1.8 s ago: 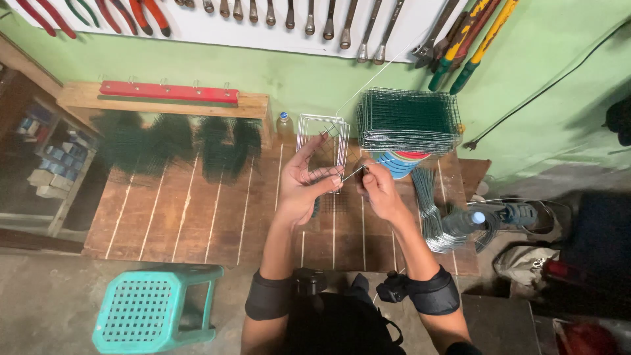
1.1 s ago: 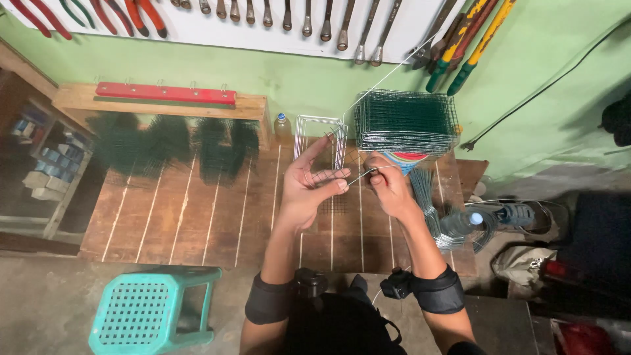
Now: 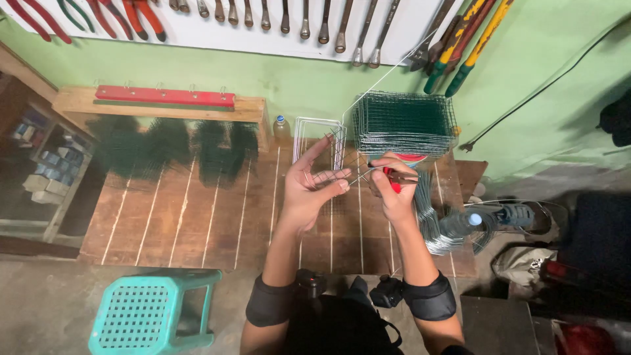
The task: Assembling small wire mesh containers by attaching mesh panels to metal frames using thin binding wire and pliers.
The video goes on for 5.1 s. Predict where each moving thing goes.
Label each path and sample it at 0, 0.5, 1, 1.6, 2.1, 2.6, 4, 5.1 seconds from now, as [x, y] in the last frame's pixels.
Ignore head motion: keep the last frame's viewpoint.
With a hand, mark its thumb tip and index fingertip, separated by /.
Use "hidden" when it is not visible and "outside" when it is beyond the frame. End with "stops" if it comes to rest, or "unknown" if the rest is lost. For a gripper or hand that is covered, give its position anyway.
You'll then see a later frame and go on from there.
red-handled pliers: [396, 178] [391, 179] [389, 178] [386, 178] [385, 177] [381, 172] [379, 177] [402, 177]
bent silver wire frame with long ends: [335, 133] [333, 133] [334, 135] [331, 132] [331, 134] [322, 146] [337, 136] [367, 129]
small dark green mesh panel: [332, 159] [331, 158] [331, 159] [330, 157] [330, 160] [320, 166] [323, 165] [349, 161]
left hand: [344, 184]/[328, 140] [341, 183]/[322, 141] [342, 178]/[326, 142] [341, 180]/[323, 140] [340, 180]/[325, 142] [330, 170]/[318, 145] [335, 173]/[330, 154] [358, 181]/[351, 151]
right hand: [375, 173]/[374, 167] [370, 170]/[368, 169] [371, 167]/[369, 170] [368, 166]/[368, 170] [368, 167]/[372, 170] [363, 163]/[365, 170] [378, 162]/[378, 164] [389, 168]/[389, 170]

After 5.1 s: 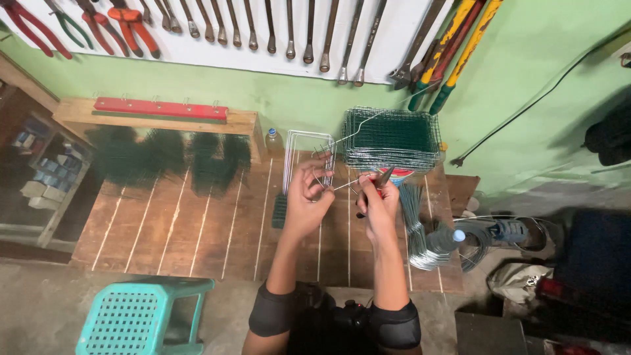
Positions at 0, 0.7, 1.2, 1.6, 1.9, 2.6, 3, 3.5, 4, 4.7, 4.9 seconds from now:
red-handled pliers: [376, 187] [391, 190] [393, 198] [395, 199] [397, 199] [389, 190] [393, 189] [388, 190] [378, 194] [372, 192] [373, 192]
bent silver wire frame with long ends: [340, 141] [355, 147] [353, 148] [357, 148] [361, 149] [356, 148] [359, 150] [351, 148] [335, 145] [339, 148] [345, 151]
small dark green mesh panel: [321, 172] [344, 177] [346, 179] [349, 180] [351, 180] [349, 177] [351, 179] [346, 176] [336, 171] [338, 174] [340, 176]
left hand: [331, 191]/[323, 161] [357, 191]/[350, 164] [359, 194]/[348, 165] [362, 196]/[353, 166] [366, 195]/[358, 166] [363, 188]/[356, 168] [366, 188]/[358, 170] [359, 189]/[352, 171] [352, 185]/[339, 169] [353, 185]/[342, 167] [353, 184]/[345, 170]
right hand: [363, 178]/[364, 180] [377, 182]/[375, 181] [371, 195]/[372, 180] [371, 196]/[382, 181] [376, 192]/[386, 182] [373, 186]/[369, 186] [378, 186]/[375, 185] [370, 187]/[367, 184] [368, 187]/[375, 193] [363, 187]/[371, 195] [362, 187]/[371, 197]

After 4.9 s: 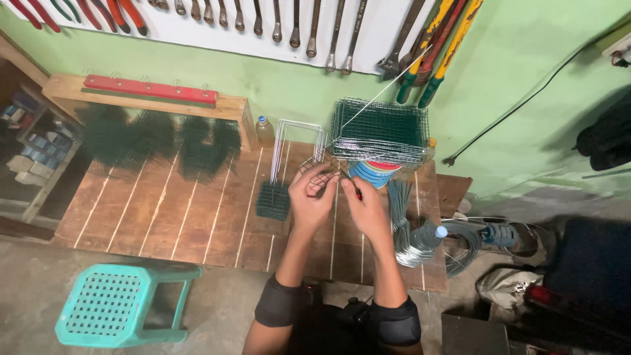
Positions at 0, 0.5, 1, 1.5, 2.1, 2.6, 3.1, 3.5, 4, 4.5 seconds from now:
red-handled pliers: [355, 187] [358, 190] [358, 188] [359, 188] [363, 186] [353, 199] [348, 201] stops
bent silver wire frame with long ends: [329, 144] [324, 140] [330, 140] [341, 149] [336, 145] [349, 150] [349, 152] [343, 149] [333, 147] [323, 144]
left hand: [335, 178]/[328, 163] [336, 183]/[326, 159] [335, 190]/[328, 158] [336, 197]/[334, 166] [342, 194]/[334, 163] [342, 182]/[340, 170] [340, 183]/[339, 172] [338, 181]/[335, 168] [337, 179]/[329, 164] [334, 180]/[324, 160]
right hand: [344, 182]/[353, 193] [346, 184]/[352, 190] [344, 188]/[353, 187] [341, 202]/[355, 185] [344, 191]/[357, 180] [358, 184]/[347, 202] [352, 183]/[346, 204] stops

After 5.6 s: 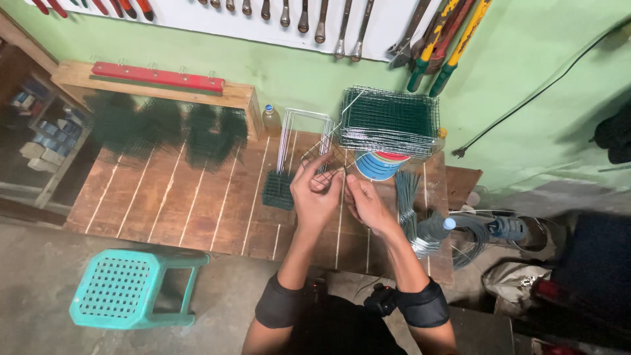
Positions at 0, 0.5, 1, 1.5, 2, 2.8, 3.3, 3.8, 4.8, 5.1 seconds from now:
red-handled pliers: [349, 191] [371, 178] [377, 172] [369, 174] [363, 148] [345, 165] [341, 168] [339, 175] stops
bent silver wire frame with long ends: [328, 136] [323, 129] [326, 125] [331, 129] [316, 162] [322, 144] [326, 144] stops
small dark green mesh panel: [323, 163] [322, 157] [330, 156] [307, 157] [280, 148] [290, 133] stops
left hand: [338, 173]/[329, 153] [340, 172]/[324, 143] [343, 176]/[331, 145] [320, 165]/[307, 139] [289, 148]/[278, 129] [301, 156]/[301, 146] [304, 157]/[303, 153] [300, 157]/[293, 137] [300, 157]/[303, 154] [300, 156]/[303, 151]
right hand: [352, 176]/[352, 199] [355, 168]/[354, 163] [359, 159]/[364, 164] [350, 166]/[352, 167] [353, 137]/[347, 135] [329, 154]/[333, 167] [324, 160]/[337, 172] [325, 178]/[324, 158] [329, 178]/[321, 160] [332, 175]/[325, 159]

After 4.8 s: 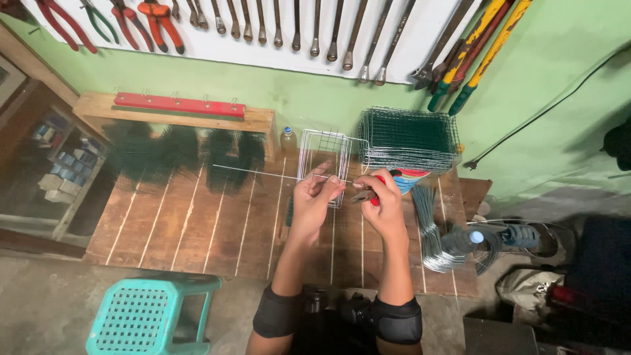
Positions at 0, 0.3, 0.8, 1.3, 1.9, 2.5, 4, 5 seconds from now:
red-handled pliers: [372, 194] [373, 194] [374, 196] [377, 196] [379, 187] [386, 187] [371, 195] [361, 203]
left hand: [335, 179]/[335, 176] [337, 179]/[336, 173] [341, 180]/[332, 164] [340, 182]/[331, 165] [341, 181]/[333, 163] [345, 180]/[338, 164] [339, 185]/[328, 169] [338, 188]/[330, 171]
right hand: [366, 199]/[359, 182] [369, 196]/[362, 181] [369, 195]/[360, 180] [363, 190]/[363, 176] [365, 192]/[358, 177] [374, 179]/[360, 179] [358, 185]/[354, 186] [352, 193]/[356, 201]

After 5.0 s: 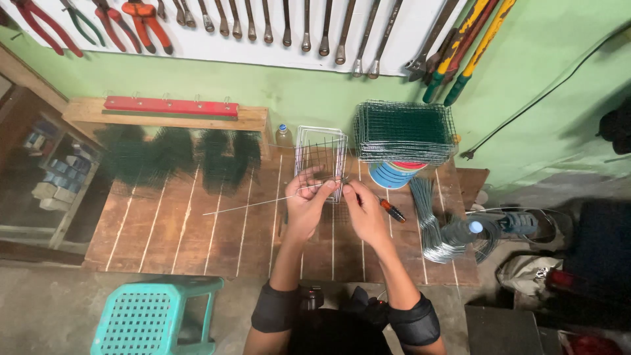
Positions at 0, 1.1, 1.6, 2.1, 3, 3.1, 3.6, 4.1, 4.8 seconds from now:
red-handled pliers: [355, 197] [353, 192] [352, 193] [367, 185] [359, 210] [355, 210] stops
bent silver wire frame with long ends: [341, 163] [355, 160] [356, 159] [371, 167] [355, 165] stops
small dark green mesh panel: [319, 165] [322, 161] [321, 161] [341, 168] [328, 169] [329, 171] [337, 178] [331, 171] [335, 176]
left hand: [331, 184]/[323, 166] [339, 184]/[332, 167] [340, 183]/[332, 165] [348, 190]/[341, 168] [342, 186]/[334, 166] [342, 187]/[335, 169] [347, 189]/[340, 176] [344, 186]/[336, 173] [346, 188]/[340, 177]
right hand: [346, 188]/[350, 196] [349, 185]/[347, 186] [353, 185]/[347, 188] [359, 187]/[363, 183] [366, 190]/[351, 203] [363, 188]/[349, 205] [364, 188]/[350, 210] stops

